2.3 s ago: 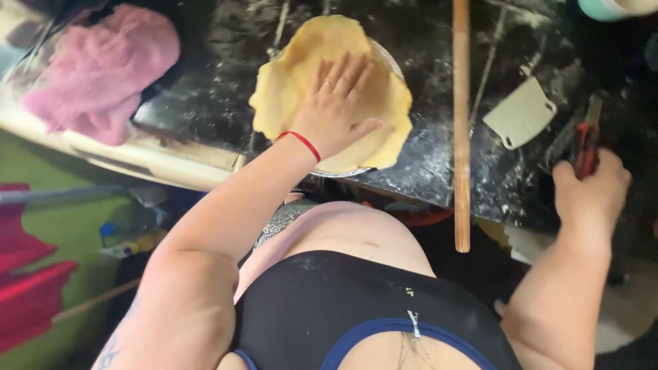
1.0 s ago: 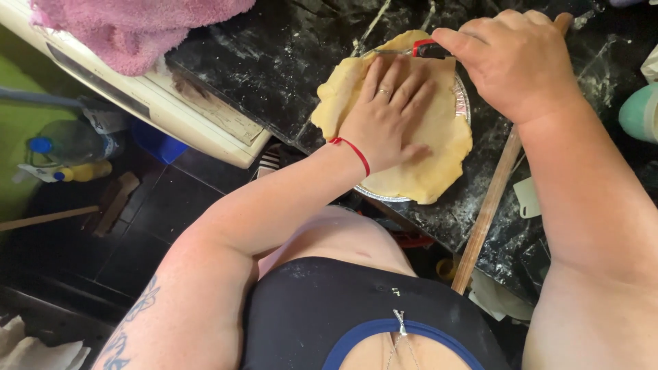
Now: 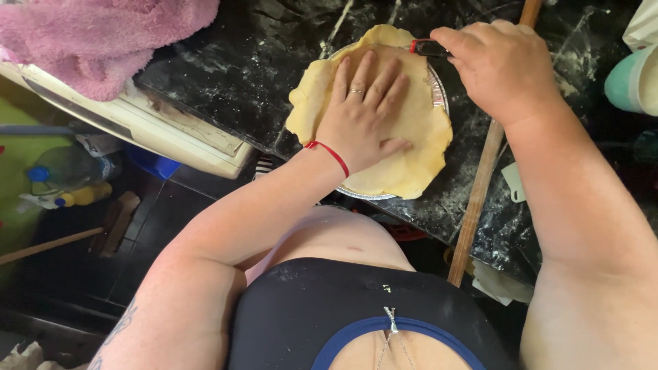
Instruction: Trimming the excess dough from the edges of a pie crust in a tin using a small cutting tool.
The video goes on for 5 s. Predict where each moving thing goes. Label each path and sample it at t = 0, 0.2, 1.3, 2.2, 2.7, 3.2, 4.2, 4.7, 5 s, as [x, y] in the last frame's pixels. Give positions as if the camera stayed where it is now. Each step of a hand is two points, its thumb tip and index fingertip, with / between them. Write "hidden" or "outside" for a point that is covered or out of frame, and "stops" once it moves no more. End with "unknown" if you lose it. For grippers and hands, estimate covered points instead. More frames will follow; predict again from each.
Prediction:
red and black utility knife: [424, 46] [440, 54] [480, 34] [475, 29] stops
strip of trimmed dough: hidden [395, 38] [395, 38] [472, 67] [446, 103] [441, 89] hidden hidden hidden
left hand: [414, 145]/[408, 74] [413, 144]/[408, 75] [422, 139]/[418, 75] [421, 140]/[418, 76] [420, 144]/[415, 79] [416, 158]/[422, 92] [417, 159]/[418, 87] [416, 158]/[418, 90] [409, 145]/[411, 94]
right hand: [457, 54]/[437, 35] [468, 67]/[456, 43] [442, 47]/[448, 59] [496, 61]/[482, 54] [445, 101]/[454, 97] [432, 90]/[445, 82] [413, 76]/[423, 66] [408, 66]/[416, 65] [423, 83]/[427, 56]

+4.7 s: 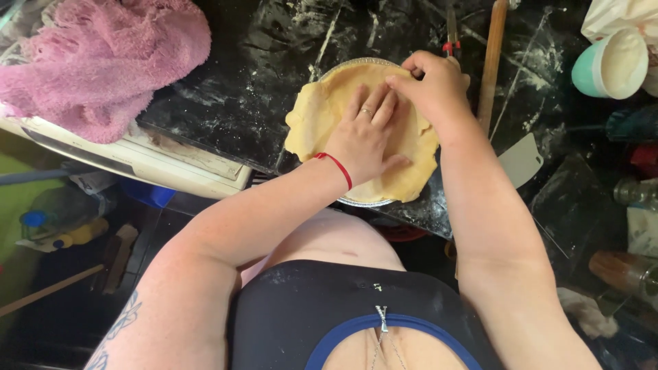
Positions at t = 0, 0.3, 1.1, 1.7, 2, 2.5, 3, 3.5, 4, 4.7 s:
red and black utility knife: [451, 37] [451, 37] [451, 37] [451, 37] [451, 37] [451, 37] [469, 67] [438, 86] [438, 88] [451, 108]
left hand: [410, 161]/[404, 98] [402, 149]/[397, 102] [410, 158]/[408, 93] [409, 157]/[407, 93] [410, 157]/[407, 92] [415, 173]/[422, 109] [416, 167]/[424, 103] stops
right hand: [392, 78]/[399, 75] [409, 93]/[409, 67] [424, 123]/[432, 135] [425, 132]/[434, 142] [426, 121]/[436, 137] [451, 106]/[457, 103] [460, 96]/[475, 74] [462, 122]/[441, 87] [462, 120]/[436, 87] [468, 147]/[451, 107]

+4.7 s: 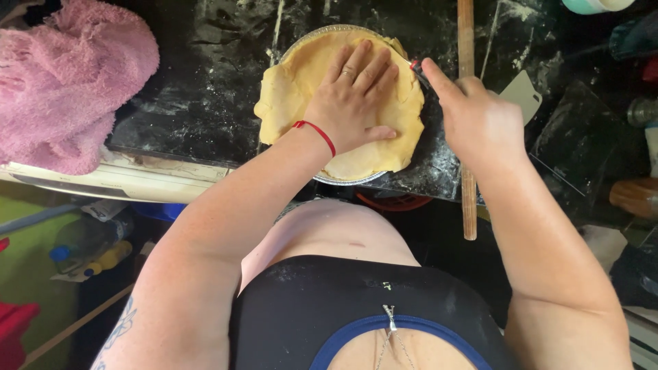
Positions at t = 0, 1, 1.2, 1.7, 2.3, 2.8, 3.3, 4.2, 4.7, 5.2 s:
red and black utility knife: [416, 68] [415, 82] [416, 80] [421, 92] [426, 117] [438, 136] [436, 70] [433, 68] stops
left hand: [400, 134]/[397, 67] [409, 149]/[408, 78] [409, 149]/[408, 78] [410, 147]/[407, 79] [409, 149]/[408, 79] [410, 148]/[409, 77] [398, 138]/[384, 70] [398, 136]/[383, 68] [378, 122]/[362, 59] [380, 124]/[357, 57]
right hand: [456, 102]/[430, 64] [437, 120]/[428, 77] [442, 119]/[428, 75] [442, 134]/[435, 92] [435, 157]/[440, 115] [439, 177]/[451, 133] [434, 100]/[442, 71] [349, 28]/[345, 26] [404, 21]/[411, 30] [367, 50]/[373, 47]

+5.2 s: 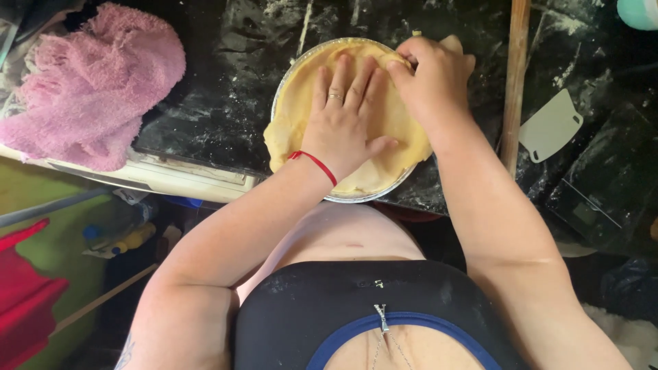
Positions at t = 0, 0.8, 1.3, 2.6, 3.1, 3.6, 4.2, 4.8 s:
red and black utility knife: [459, 90] [459, 90] [459, 90] [459, 90] [459, 90] [459, 90] [459, 90] [471, 81]
left hand: [398, 140]/[379, 70] [382, 134]/[366, 63] [385, 140]/[362, 65] [398, 154]/[397, 77] [399, 156]/[400, 77] [402, 155]/[401, 75] [409, 163]/[423, 119] [402, 145]/[397, 77]
right hand: [391, 63]/[398, 60] [384, 68]/[399, 59] [399, 77]/[409, 82] [418, 100]/[438, 118] [421, 114]/[438, 126] [416, 132]/[434, 144] [422, 141]/[433, 140] [472, 103]/[477, 58]

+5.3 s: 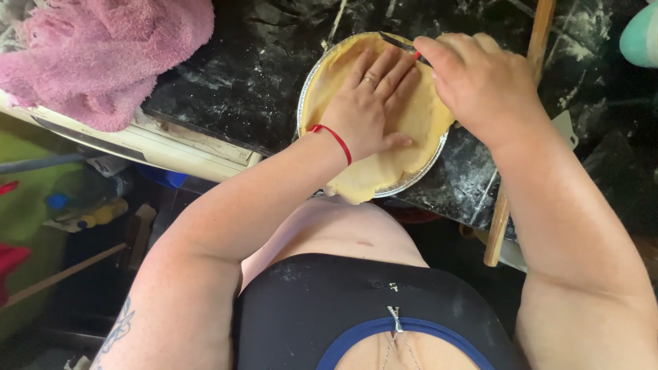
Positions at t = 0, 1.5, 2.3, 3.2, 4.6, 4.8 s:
red and black utility knife: [413, 52] [445, 75] [455, 89] [464, 108] [464, 132] [462, 138]
left hand: [415, 141]/[418, 69] [416, 141]/[419, 70] [420, 143]/[427, 71] [432, 160]/[444, 89] stops
right hand: [442, 69]/[425, 43] [462, 95]/[453, 62] [465, 106]/[464, 75] [467, 127]/[474, 95] [464, 150]/[475, 118] [461, 156]/[472, 125]

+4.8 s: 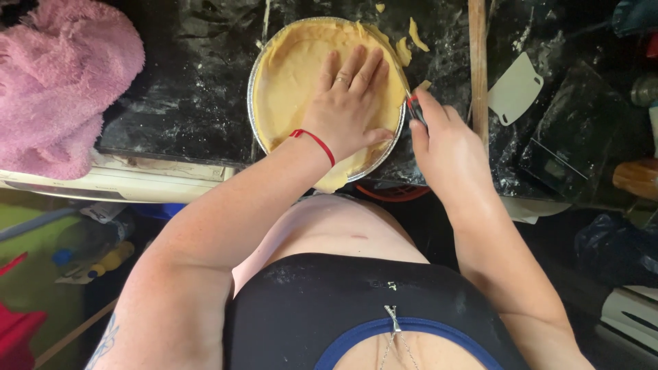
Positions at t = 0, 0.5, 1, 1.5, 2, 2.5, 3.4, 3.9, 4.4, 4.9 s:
red and black utility knife: [413, 106] [439, 113] [416, 95] [402, 95] [409, 128] [426, 68] [429, 81] [430, 87] [430, 87] hidden
foil pie tin lined with dough: [327, 102] [322, 104] [315, 104] [317, 107] [317, 107] [317, 107] [307, 111] stops
left hand: [394, 137]/[386, 62] [388, 139]/[380, 65] [381, 147]/[375, 80] [377, 152]/[374, 81] [380, 151]/[375, 81] [369, 153]/[364, 86] [350, 137]/[334, 73] [344, 139]/[327, 72] [343, 132]/[322, 69] [302, 35]/[307, 31]
right hand: [416, 124]/[420, 91] [436, 133]/[449, 101] [419, 113]/[421, 78] [405, 112]/[404, 81] [411, 147]/[417, 117] [419, 102]/[427, 72] [359, 13]/[354, 2] [315, 31]/[307, 22] [322, 37]/[321, 27] [315, 39]/[318, 26]

